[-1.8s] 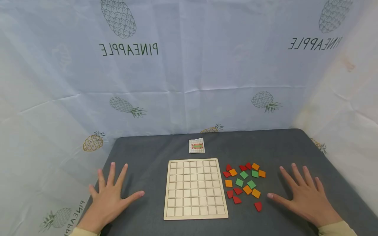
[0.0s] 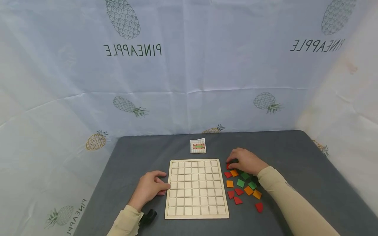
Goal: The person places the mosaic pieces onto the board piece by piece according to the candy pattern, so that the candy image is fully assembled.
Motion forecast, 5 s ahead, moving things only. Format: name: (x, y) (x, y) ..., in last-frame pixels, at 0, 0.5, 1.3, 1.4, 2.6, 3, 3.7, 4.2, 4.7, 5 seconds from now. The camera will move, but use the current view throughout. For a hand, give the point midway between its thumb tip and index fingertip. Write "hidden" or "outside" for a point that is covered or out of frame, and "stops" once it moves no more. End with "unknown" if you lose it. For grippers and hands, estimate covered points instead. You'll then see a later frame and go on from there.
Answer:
red quarter-circle tile: (229, 167) (229, 165) (218, 175) stops
right hand: (229, 168) (230, 168) (220, 178) (220, 179) (219, 180) (219, 180) (243, 173) (265, 179) (267, 179) (260, 178)

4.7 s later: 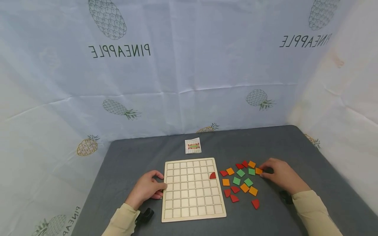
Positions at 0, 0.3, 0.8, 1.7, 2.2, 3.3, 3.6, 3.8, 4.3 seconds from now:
orange square tile: (259, 171) (253, 170) (227, 172) (214, 183) stops
right hand: (262, 176) (255, 175) (230, 177) (216, 187) (215, 187) (231, 182) (241, 187) (246, 190) (256, 199)

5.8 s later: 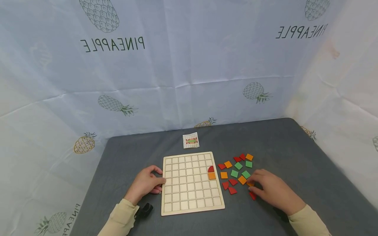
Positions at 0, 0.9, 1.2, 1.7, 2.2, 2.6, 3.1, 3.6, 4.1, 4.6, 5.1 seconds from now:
red quarter-circle tile: (253, 195) (253, 195) (253, 195) (250, 192) (250, 193) (239, 188) (217, 182) (213, 182) stops
right hand: (249, 192) (244, 188) (254, 193) (250, 198) (252, 199) (241, 195) (219, 187) (216, 188) (215, 188) (216, 186) (218, 184)

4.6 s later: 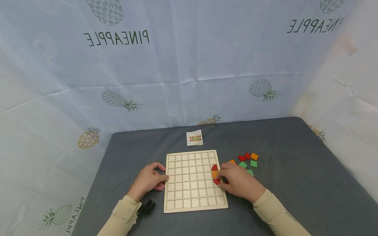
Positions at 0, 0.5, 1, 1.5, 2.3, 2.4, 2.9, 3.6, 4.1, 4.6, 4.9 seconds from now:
red quarter-circle tile: (242, 158) (242, 158) (242, 158) (241, 158) (219, 160) (215, 161) (207, 167) stops
right hand: (220, 186) (222, 184) (242, 163) (243, 160) (219, 164) (214, 166) (206, 171) (205, 171) (225, 166) (255, 168) (257, 169)

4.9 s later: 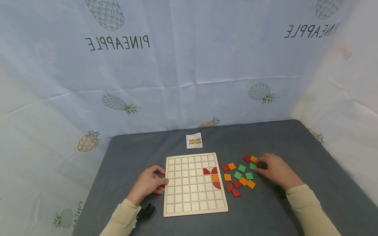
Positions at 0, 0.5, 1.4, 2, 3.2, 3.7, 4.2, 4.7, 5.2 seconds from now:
green square tile: (253, 167) (251, 167) (209, 177) stops
red quarter-circle tile: (229, 187) (229, 187) (229, 187) (229, 187) (229, 187) (229, 187) (229, 186) (228, 185) (211, 182)
right hand: (257, 171) (255, 172) (212, 180) (210, 182) (234, 177) (238, 186) (229, 190) (227, 190) (210, 187)

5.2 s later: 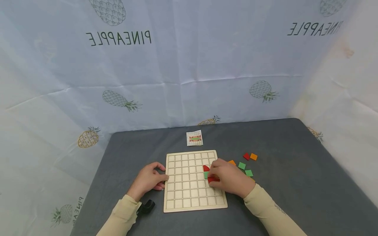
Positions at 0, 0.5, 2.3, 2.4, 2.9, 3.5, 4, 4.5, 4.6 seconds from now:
green square tile: (249, 173) (249, 173) (249, 173) (249, 173) (248, 172) (216, 171) (200, 175) stops
right hand: (210, 184) (209, 186) (251, 176) (252, 176) (250, 176) (218, 175) (202, 178) stops

